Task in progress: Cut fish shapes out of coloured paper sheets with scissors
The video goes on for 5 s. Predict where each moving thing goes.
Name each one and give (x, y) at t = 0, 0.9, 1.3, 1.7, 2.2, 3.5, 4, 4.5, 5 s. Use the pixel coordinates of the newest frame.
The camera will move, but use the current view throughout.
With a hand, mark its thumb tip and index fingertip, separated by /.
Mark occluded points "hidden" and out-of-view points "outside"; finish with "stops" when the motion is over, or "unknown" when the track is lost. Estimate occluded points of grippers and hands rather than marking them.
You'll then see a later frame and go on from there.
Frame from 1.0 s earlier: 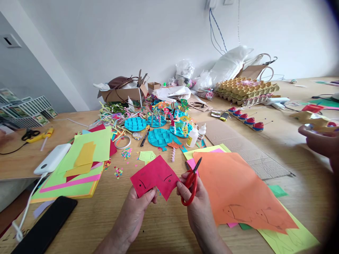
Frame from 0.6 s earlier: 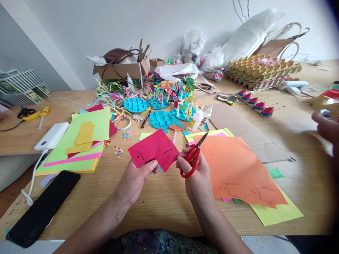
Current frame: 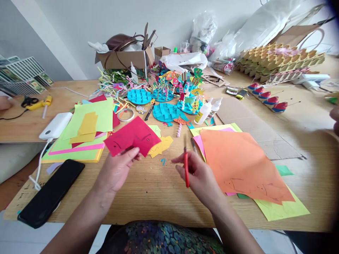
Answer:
red paper with fish drawings: (132, 137) (103, 148) (105, 147) (108, 147) (120, 147) (146, 149) (149, 144) (153, 146) (153, 146)
red-handled scissors: (186, 162) (165, 202) (165, 199) (164, 200) (180, 176) (178, 155) (177, 184) (171, 180) (171, 179)
left hand: (141, 149)/(135, 142) (113, 162)/(106, 156) (115, 161)/(108, 155) (117, 160)/(110, 153) (127, 161)/(123, 153) (148, 156)/(147, 160) (147, 153)/(148, 149) (155, 156)/(156, 154) (155, 156)/(154, 154)
right hand: (176, 166)/(175, 164) (171, 207)/(172, 206) (171, 203)/(170, 202) (171, 203)/(170, 203) (172, 174)/(174, 179) (169, 156)/(172, 152) (170, 181)/(179, 195) (162, 171)/(166, 186) (162, 169)/(161, 184)

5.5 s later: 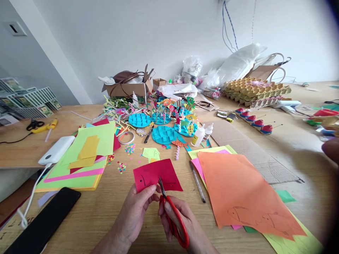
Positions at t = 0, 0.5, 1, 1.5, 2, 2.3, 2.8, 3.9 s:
red paper with fish drawings: (157, 175) (159, 177) (160, 177) (159, 176) (161, 178) (161, 179) (162, 181) (165, 184)
left hand: (156, 186)/(156, 182) (159, 186)/(159, 184) (160, 187)/(159, 184) (159, 187)/(159, 184) (161, 190)/(161, 191) (161, 191)/(161, 192) (164, 193)/(163, 196) (168, 195)/(170, 199)
right hand: (163, 199)/(160, 215) (165, 200)/(163, 215) (167, 200)/(164, 216) (167, 199)/(167, 217) (167, 199)/(165, 216) (168, 201)/(166, 217) (169, 199)/(165, 216) (171, 196)/(169, 214)

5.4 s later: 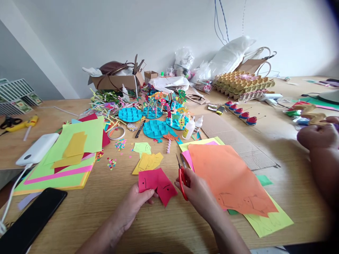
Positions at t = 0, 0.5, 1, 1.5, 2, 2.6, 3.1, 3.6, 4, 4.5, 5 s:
red paper with fish drawings: (157, 183) (163, 184) (164, 182) (151, 163) stops
red-handled scissors: (182, 179) (179, 180) (178, 180) (177, 181) (228, 180) (267, 173) (273, 174) (286, 187) (256, 187) (200, 155) (188, 155)
orange sheet with fish drawings: (226, 179) (226, 179) (226, 179) (226, 179) (226, 179) (226, 179) (230, 189) (221, 193) (198, 183) (153, 140) (140, 142)
left hand: (156, 190)/(157, 187) (165, 190)/(169, 181) (164, 182)/(164, 182) (150, 162)/(151, 155) (174, 172)/(175, 177) (199, 181)/(198, 171) (198, 180)/(199, 172) (194, 184)/(194, 160) (169, 177)/(176, 155) (115, 175)/(128, 146) (127, 162)/(127, 146)
right hand: (177, 182)/(183, 184) (175, 182)/(178, 184) (174, 182)/(177, 185) (174, 181)/(177, 185) (217, 177)/(218, 179) (257, 177)/(267, 181) (257, 176)/(257, 176) (263, 184)/(260, 179) (235, 185)/(225, 178) (185, 151)/(184, 142) (173, 153)/(175, 152)

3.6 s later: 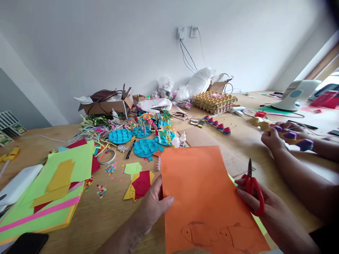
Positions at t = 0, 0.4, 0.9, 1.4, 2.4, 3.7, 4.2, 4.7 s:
red-handled scissors: (252, 188) (228, 192) (180, 169) (172, 170) (150, 219) hidden hidden (170, 202)
orange sheet with fish drawings: (204, 203) (183, 196) (139, 160) (128, 164) (118, 142) hidden hidden (144, 172)
left hand: (178, 197)/(177, 174) (155, 194)/(160, 172) (104, 198)/(117, 169) (116, 185)/(117, 169) (109, 166)/(103, 147) unknown
right hand: (235, 188)/(235, 184) (212, 193)/(206, 188) (167, 167)/(167, 159) (158, 170)/(161, 169) (144, 216)/(150, 230) unknown

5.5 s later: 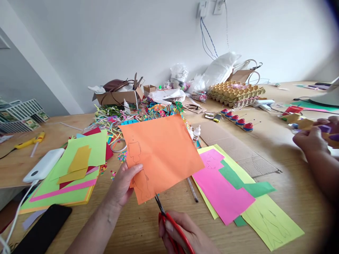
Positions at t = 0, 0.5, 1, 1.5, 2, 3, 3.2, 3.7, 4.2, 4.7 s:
red-handled scissors: (171, 224) (172, 224) (172, 223) (169, 218) (168, 215) (169, 214) (170, 213) (170, 213) (169, 212) (173, 216)
orange sheet with fish drawings: (160, 155) (157, 158) (155, 159) (155, 161) (156, 161) (161, 165) (160, 165) (160, 166) (160, 166) (164, 168)
left hand: (144, 163)/(145, 151) (144, 166)/(145, 154) (142, 165)/(140, 152) (143, 166)/(141, 156) (145, 167)/(143, 160) (149, 170)/(145, 156) (149, 171)/(145, 156) (149, 171)/(146, 156) (147, 171)/(145, 156) (143, 167)/(146, 165)
right hand: (163, 215)/(162, 240) (165, 213)/(164, 239) (163, 211)/(164, 236) (162, 207)/(160, 232) (162, 203)/(155, 228) (162, 202)/(160, 226) (161, 201)/(157, 223) (165, 200)/(158, 223) (163, 198)/(154, 222) (166, 205)/(165, 229)

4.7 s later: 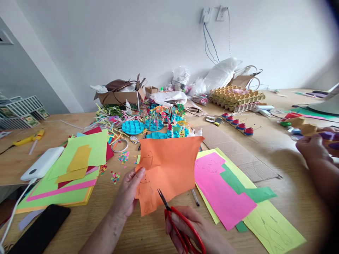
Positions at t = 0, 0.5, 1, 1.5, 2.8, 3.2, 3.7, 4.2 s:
red-handled scissors: (176, 220) (169, 221) (174, 230) (178, 240) (176, 220) (177, 216) (175, 213) (174, 213)
orange sheet with fish drawings: (167, 170) (171, 176) hidden hidden (171, 178) (172, 180) stops

